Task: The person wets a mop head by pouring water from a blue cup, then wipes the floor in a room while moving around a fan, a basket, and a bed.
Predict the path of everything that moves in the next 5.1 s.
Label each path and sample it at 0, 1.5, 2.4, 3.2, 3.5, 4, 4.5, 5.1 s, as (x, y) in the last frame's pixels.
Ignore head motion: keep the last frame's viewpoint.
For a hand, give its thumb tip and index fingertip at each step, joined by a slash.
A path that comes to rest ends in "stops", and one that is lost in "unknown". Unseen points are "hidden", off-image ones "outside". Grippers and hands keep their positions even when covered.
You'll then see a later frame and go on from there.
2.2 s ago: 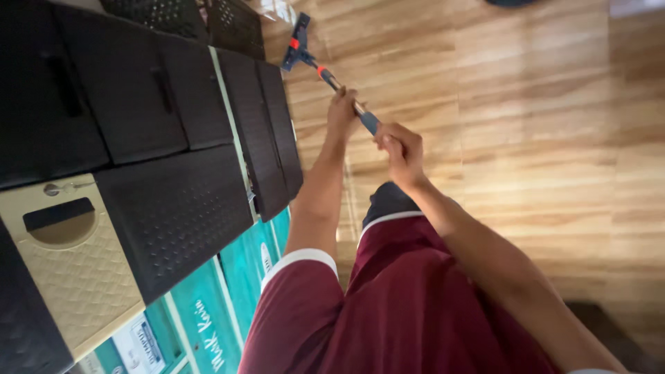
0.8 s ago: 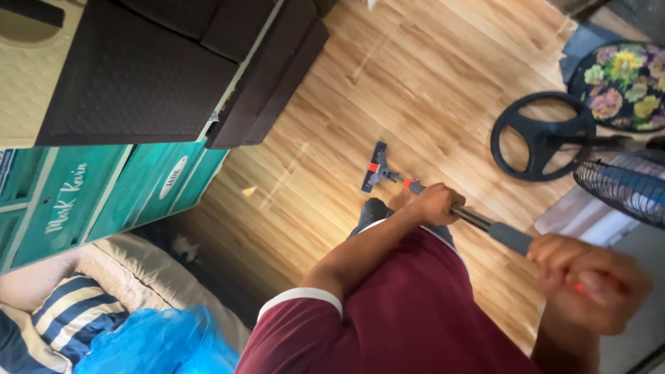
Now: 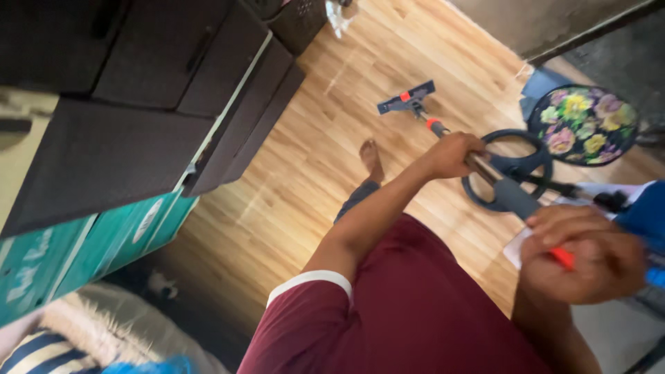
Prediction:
grey and orange sponge mop: (457, 148) outside outside outside outside outside outside outside
left hand: (470, 170)/(479, 159) outside outside outside outside outside outside outside
right hand: (592, 242)/(580, 240) outside outside outside outside outside outside outside

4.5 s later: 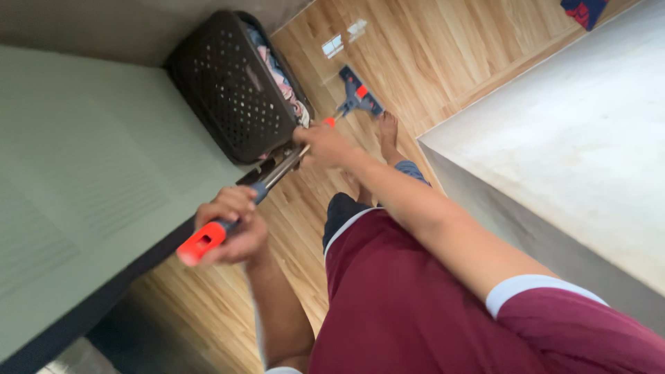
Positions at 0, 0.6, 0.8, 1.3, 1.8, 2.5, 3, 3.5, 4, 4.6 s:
grey and orange sponge mop: (308, 145) (453, 66) (485, 61) (405, 60) (414, 8) (332, 246) (339, 294) outside (308, 338) (209, 352)
left hand: (206, 259)/(231, 212) (393, 106)/(416, 93) (430, 103)/(444, 104) (356, 192)/(374, 195) (397, 90)/(404, 117) outside outside outside outside outside
right hand: (298, 161)/(300, 144) (436, 98)/(437, 89) (468, 84)/(471, 77) (389, 105)/(387, 98) (411, 43)/(415, 40) (350, 252)/(350, 244) (360, 280)/(357, 275) (409, 364)/(403, 362) (335, 302)/(333, 304) (250, 321)/(248, 320)

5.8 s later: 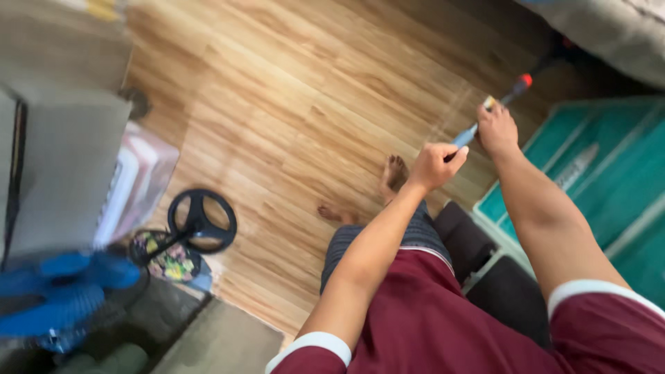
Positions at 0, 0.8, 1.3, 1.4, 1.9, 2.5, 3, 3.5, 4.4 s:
grey and orange sponge mop: (501, 104) (245, 295) (286, 262) (298, 233) (376, 30) (258, 190) (220, 300) (232, 284) outside
left hand: (465, 150)/(451, 160) (216, 330)/(209, 335) (312, 231)/(306, 240) (330, 203)/(323, 214) (407, 95)/(391, 89) (285, 224)/(287, 204) (260, 252)/(254, 247) (269, 244)/(254, 251) outside
right hand: (480, 125)/(482, 112) (247, 292)/(242, 280) (266, 368)/(275, 338) (285, 332)/(298, 312) (356, 108)/(350, 97) (261, 251)/(257, 240) (190, 328)/(185, 329) (237, 283)/(236, 277) (172, 26)/(166, 19)

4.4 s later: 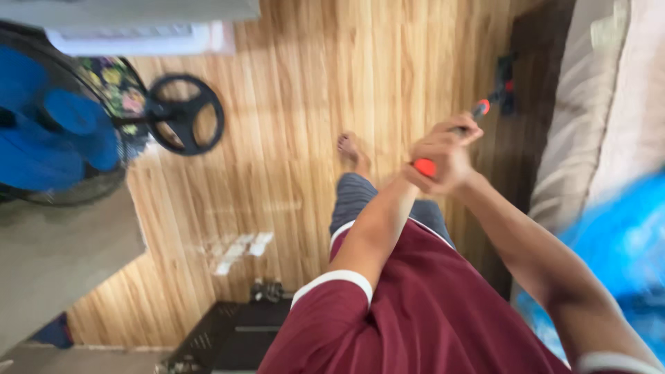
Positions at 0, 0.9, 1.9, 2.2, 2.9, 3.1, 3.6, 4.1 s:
grey and orange sponge mop: (468, 123) outside outside outside outside outside outside outside
left hand: (473, 148)/(468, 142) (360, 38)/(357, 39) outside outside outside outside outside outside
right hand: (406, 171)/(409, 164) outside outside outside outside outside outside outside

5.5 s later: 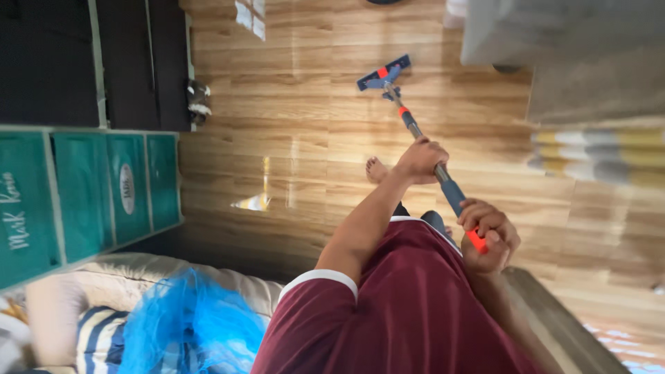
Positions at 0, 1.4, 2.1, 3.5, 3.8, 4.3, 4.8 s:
grey and orange sponge mop: (418, 137) outside outside outside outside outside outside
left hand: (439, 171)/(438, 170) outside outside outside outside outside outside
right hand: (494, 233)/(482, 230) outside outside outside outside outside outside

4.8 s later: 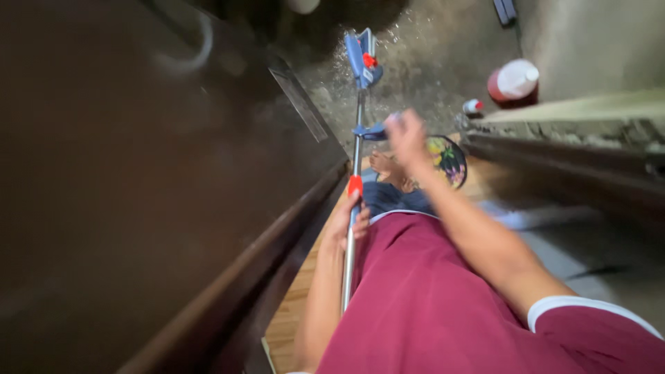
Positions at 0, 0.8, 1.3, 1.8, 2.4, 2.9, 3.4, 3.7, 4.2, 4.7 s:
grey and orange sponge mop: (355, 182) (349, 123) (392, 100) (354, 47) (350, 90) (359, 98) (362, 83) (361, 88) (363, 95) (364, 96)
left hand: (356, 189)/(362, 205) (354, 141)/(364, 153) (373, 89)/(383, 101) (361, 41)/(351, 47) (356, 68)/(348, 73) (362, 63)/(352, 64) (365, 42)/(345, 40) (364, 45)/(348, 46) (365, 52)/(347, 53) (365, 51)/(351, 53)
right hand: (389, 120)/(397, 127) (351, 112)/(359, 105) (372, 61)/(378, 52) outside outside outside outside outside outside outside

